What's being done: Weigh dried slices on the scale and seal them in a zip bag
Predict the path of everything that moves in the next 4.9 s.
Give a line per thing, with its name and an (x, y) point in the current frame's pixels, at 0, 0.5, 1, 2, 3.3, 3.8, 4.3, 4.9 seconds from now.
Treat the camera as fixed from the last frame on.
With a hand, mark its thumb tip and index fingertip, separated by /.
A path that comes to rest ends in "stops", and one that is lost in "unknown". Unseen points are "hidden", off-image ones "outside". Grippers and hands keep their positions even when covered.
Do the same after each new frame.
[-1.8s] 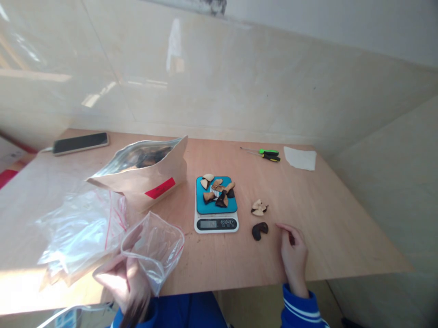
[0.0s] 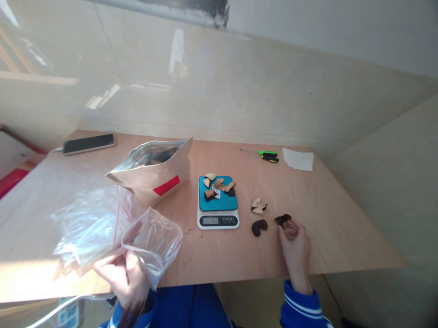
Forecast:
dark slice with tan wedge: (283, 220) (222, 201) stops
elongated tan and black slice: (230, 189) (230, 189) (230, 189) (230, 189) (232, 190) (283, 207) (289, 210) (289, 210)
dark C-shaped slice: (259, 227) (259, 227) (259, 227) (259, 227) (259, 227) (259, 227) (259, 227) (251, 199)
right hand: (282, 223)/(290, 219) (227, 205)/(228, 196) (294, 231)/(289, 227) (287, 231)/(280, 227) (230, 194)/(228, 183) (281, 206)/(283, 200) (274, 228)/(272, 218) (246, 203)/(253, 194)

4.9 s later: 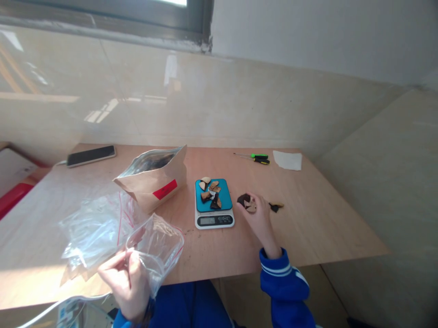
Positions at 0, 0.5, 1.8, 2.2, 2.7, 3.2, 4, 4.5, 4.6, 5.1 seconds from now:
elongated tan and black slice: (276, 207) (276, 207) (276, 207) (276, 207) (275, 203) (274, 205) (227, 203) stops
dark C-shaped slice: (244, 199) (226, 194) (226, 194) (220, 191) stops
left hand: (139, 252)/(123, 256) (132, 254)/(117, 258) (140, 251)/(129, 254) (134, 253)/(120, 258) (134, 255)/(121, 258) (137, 254)/(126, 255) (135, 254)/(122, 256) (141, 253)/(130, 255) (140, 253)/(129, 255) (143, 251)/(133, 255)
right hand: (239, 202)/(245, 194) (261, 212)/(262, 201) (243, 204)/(243, 192) (228, 198)/(223, 194) (275, 204)/(275, 197) (275, 210)/(277, 205) (256, 213)/(256, 205) (269, 224)/(266, 218) (270, 224)/(266, 218) (268, 217)/(263, 213)

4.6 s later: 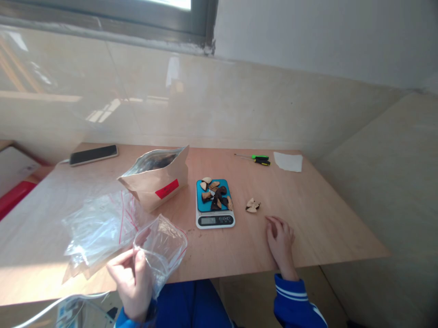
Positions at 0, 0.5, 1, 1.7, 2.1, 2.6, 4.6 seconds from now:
clear zip bag with red seal: (161, 251) (162, 251) (154, 250) (159, 250) (166, 249) (163, 250) (180, 247)
tan dried slice: (214, 185) (214, 185) (222, 179) (267, 209) (267, 209) (267, 209) hidden
left hand: (142, 251)/(131, 253) (145, 250)/(135, 253) (135, 251)/(122, 255) (140, 251)/(127, 253) (146, 249)/(135, 251) (144, 249)/(134, 251) (163, 246)/(158, 249)
right hand: (270, 225)/(267, 219) (268, 218)/(264, 214) (217, 181)/(220, 178) (273, 202)/(275, 199) (275, 228)/(275, 219) (276, 228)/(275, 219) (224, 190)/(218, 185)

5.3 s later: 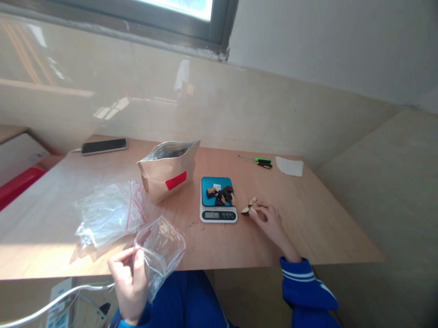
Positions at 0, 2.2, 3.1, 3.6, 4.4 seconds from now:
pale split slice: (254, 201) (255, 201) (217, 181) stops
small brown dark-edged slice: (211, 192) (211, 192) (211, 192) (235, 174) (258, 199)
right hand: (252, 209)/(253, 210) (254, 203)/(255, 195) (219, 178)/(218, 176) (231, 177)/(233, 173) (271, 216)/(266, 213)

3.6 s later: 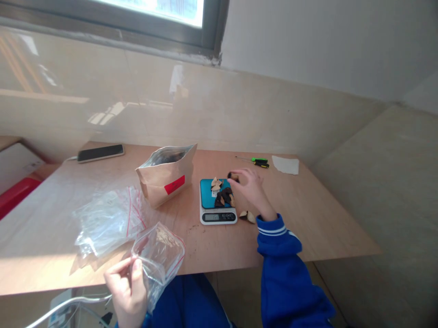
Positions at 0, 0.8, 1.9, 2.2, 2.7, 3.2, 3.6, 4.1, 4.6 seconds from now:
clear zip bag with red seal: (158, 260) (168, 257) (168, 257) (164, 257) (168, 257) (166, 257) (156, 258) (169, 256) (169, 254)
elongated tan and black slice: (231, 200) (231, 200) (232, 202) (253, 200) (266, 203) stops
pale two-lobed slice: (248, 216) (248, 216) (248, 216) (248, 216) (247, 216) (210, 189) (209, 193) stops
small brown dark-edged slice: (233, 176) (255, 200) stops
left hand: (142, 261)/(129, 261) (152, 255)/(143, 257) (151, 256)/(141, 256) (148, 257)/(137, 257) (153, 254)/(144, 255) (150, 256)/(140, 256) (140, 257)/(128, 260) (153, 254)/(143, 256) (154, 252)/(143, 255)
right hand: (229, 179)/(231, 175) (270, 216)/(264, 213) (232, 206)/(236, 200) (255, 205)/(256, 204) (253, 218)/(254, 209) (213, 193)/(213, 187) (234, 196)/(231, 190) (261, 219)/(256, 218) (260, 220)/(255, 219)

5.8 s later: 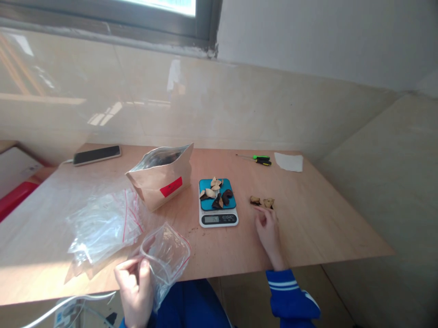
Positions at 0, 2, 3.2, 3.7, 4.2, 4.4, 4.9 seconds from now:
clear zip bag with red seal: (165, 260) (153, 263) (159, 262) (163, 263) stops
elongated tan and black slice: (268, 202) hidden (223, 185) stops
left hand: (147, 260)/(139, 262) (134, 265)/(124, 265) (142, 261)/(132, 262) (145, 262)/(135, 263) stops

